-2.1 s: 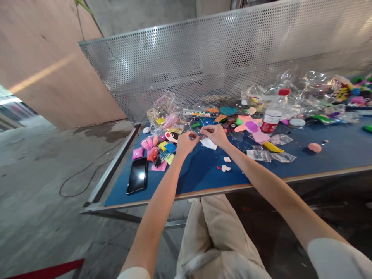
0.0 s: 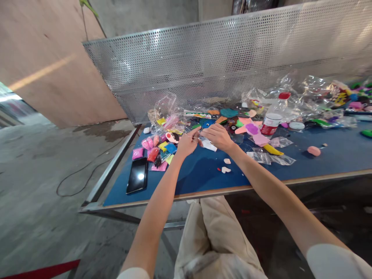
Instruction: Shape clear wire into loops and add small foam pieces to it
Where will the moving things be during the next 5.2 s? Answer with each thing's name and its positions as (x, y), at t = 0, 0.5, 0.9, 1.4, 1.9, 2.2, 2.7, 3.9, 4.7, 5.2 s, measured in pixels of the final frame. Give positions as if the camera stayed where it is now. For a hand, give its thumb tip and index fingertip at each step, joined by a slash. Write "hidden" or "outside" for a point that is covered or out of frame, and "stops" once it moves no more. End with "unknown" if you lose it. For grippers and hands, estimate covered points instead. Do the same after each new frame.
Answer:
thin clear wire: (197, 130) (199, 128) (200, 124) (204, 124) (205, 119) (204, 117) (202, 119) (202, 124) (202, 126) (200, 127)
right hand: (205, 134)/(198, 136) (204, 132)/(199, 135) (202, 130)/(199, 133) (206, 126)/(205, 129) (211, 121)/(209, 125) (205, 125)/(205, 129) (203, 130)/(202, 133) (202, 128)/(204, 131) (205, 126)/(208, 130) (202, 129)/(206, 134)

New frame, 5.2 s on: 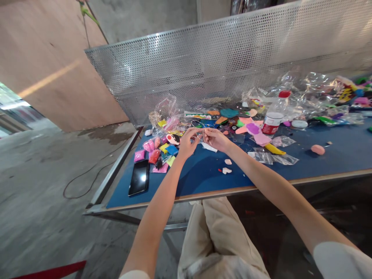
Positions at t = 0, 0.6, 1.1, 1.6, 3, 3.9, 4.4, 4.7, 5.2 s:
left hand: (203, 135)/(204, 131) (187, 129)/(187, 130) (200, 138)/(204, 133) (202, 138)/(201, 133) (200, 128)/(206, 140) (200, 129)/(203, 134) (203, 133)/(204, 136) (206, 134)/(204, 140) (206, 137)/(203, 137)
right hand: (201, 130)/(206, 135) (205, 129)/(203, 133) (202, 135)/(198, 138) (201, 133)/(198, 135) (206, 127)/(204, 130) (205, 130)/(202, 133) (203, 130)/(203, 134) (204, 128)/(204, 131) (201, 132)/(202, 135)

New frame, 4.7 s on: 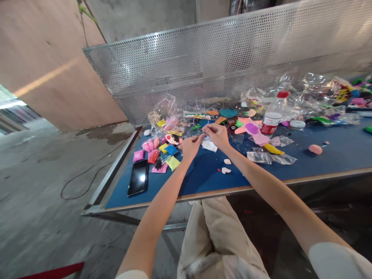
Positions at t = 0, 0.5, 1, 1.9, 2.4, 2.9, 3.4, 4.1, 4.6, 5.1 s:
thin clear wire: (201, 124) (200, 127) (199, 129) (196, 131) (197, 128) (198, 128) (198, 128) (198, 127) (196, 129) (197, 131)
left hand: (205, 134)/(203, 140) (205, 137)/(202, 137) (201, 140)/(200, 140) (200, 139)/(201, 140) (198, 138)/(198, 136) (197, 138)/(197, 138) (197, 136)/(198, 135) (197, 136)/(198, 134) (201, 136)/(202, 137) (202, 137)/(200, 139)
right hand: (204, 128)/(203, 131) (201, 132)/(201, 135) (199, 136)/(202, 138) (198, 136)/(196, 137) (199, 134)/(199, 136) (200, 135)/(201, 137) (197, 134)/(200, 136) (197, 132)/(201, 137) (198, 133)/(201, 137) (200, 135)/(199, 138)

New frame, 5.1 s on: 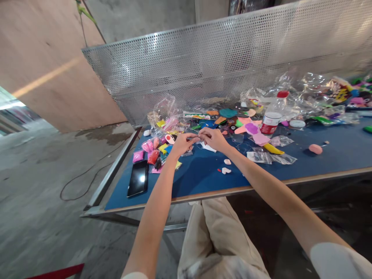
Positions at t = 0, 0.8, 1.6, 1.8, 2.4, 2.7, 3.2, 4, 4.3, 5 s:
thin clear wire: (196, 132) (199, 131) (199, 133) (200, 130) (202, 131) (203, 129) (203, 130) (198, 124) (195, 127) (192, 130)
left hand: (202, 137)/(200, 139) (198, 141)/(197, 141) (199, 141)/(200, 140) (201, 142)/(201, 141) (201, 143)/(203, 141) (201, 141)/(204, 141) (203, 142)/(202, 143) (201, 130)/(201, 131) (193, 128)/(193, 129) (193, 132)/(194, 132)
right hand: (200, 135)/(199, 138) (200, 137)/(203, 138) (200, 138)/(201, 138) (202, 139)/(203, 140) (202, 134)/(208, 140) (204, 131)/(209, 139) (204, 131)/(207, 140) (203, 129)/(201, 133) (207, 129)/(206, 129) (227, 137)/(227, 137)

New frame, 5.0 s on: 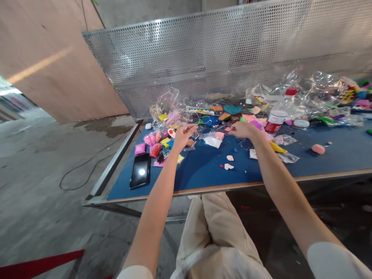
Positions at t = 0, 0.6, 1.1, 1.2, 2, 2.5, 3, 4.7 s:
thin clear wire: (195, 124) (194, 124) (191, 124) (191, 124) (179, 123) (176, 122) (176, 122) (183, 125)
small clear bag with pink foam: (217, 136) (217, 136) (214, 132) (212, 130) hidden hidden (210, 133) (210, 133)
left hand: (197, 127)/(197, 126) (195, 127)/(196, 125) (193, 126)/(194, 124) (193, 126)/(194, 124) (177, 118)/(178, 119) (170, 117)/(171, 116) (172, 116)/(172, 117) (180, 117)/(180, 119)
right hand: (229, 133)/(230, 134) (229, 140)/(229, 140) (221, 135)/(223, 136) (222, 128)/(224, 131) (200, 133)/(197, 127) (198, 124)/(195, 126) (196, 122)/(192, 113) (195, 129)/(197, 127)

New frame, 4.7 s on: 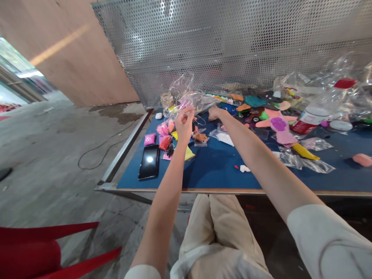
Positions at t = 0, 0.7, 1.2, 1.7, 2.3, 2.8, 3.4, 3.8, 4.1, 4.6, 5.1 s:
thin clear wire: (197, 118) (198, 118) (203, 120) (212, 123) (205, 117) (217, 116) (218, 116) (219, 120) stops
left hand: (194, 108)/(194, 110) (196, 109)/(195, 111) (199, 110)/(200, 111) (209, 118)/(209, 119) (203, 113)/(200, 113) (218, 120)/(214, 120) (218, 120)/(216, 129) (223, 122)/(221, 120) (219, 118)/(217, 119) (218, 117)/(217, 118) (221, 119)/(218, 120)
right hand: (207, 122)/(209, 120) (208, 122)/(204, 115) (213, 126)/(215, 126) (263, 130)/(257, 132) (237, 110)/(230, 112) (225, 116)/(222, 117) (226, 117)/(223, 118) (221, 120)/(218, 121) (221, 121)/(216, 123) (220, 121)/(218, 123) (220, 122)/(219, 124)

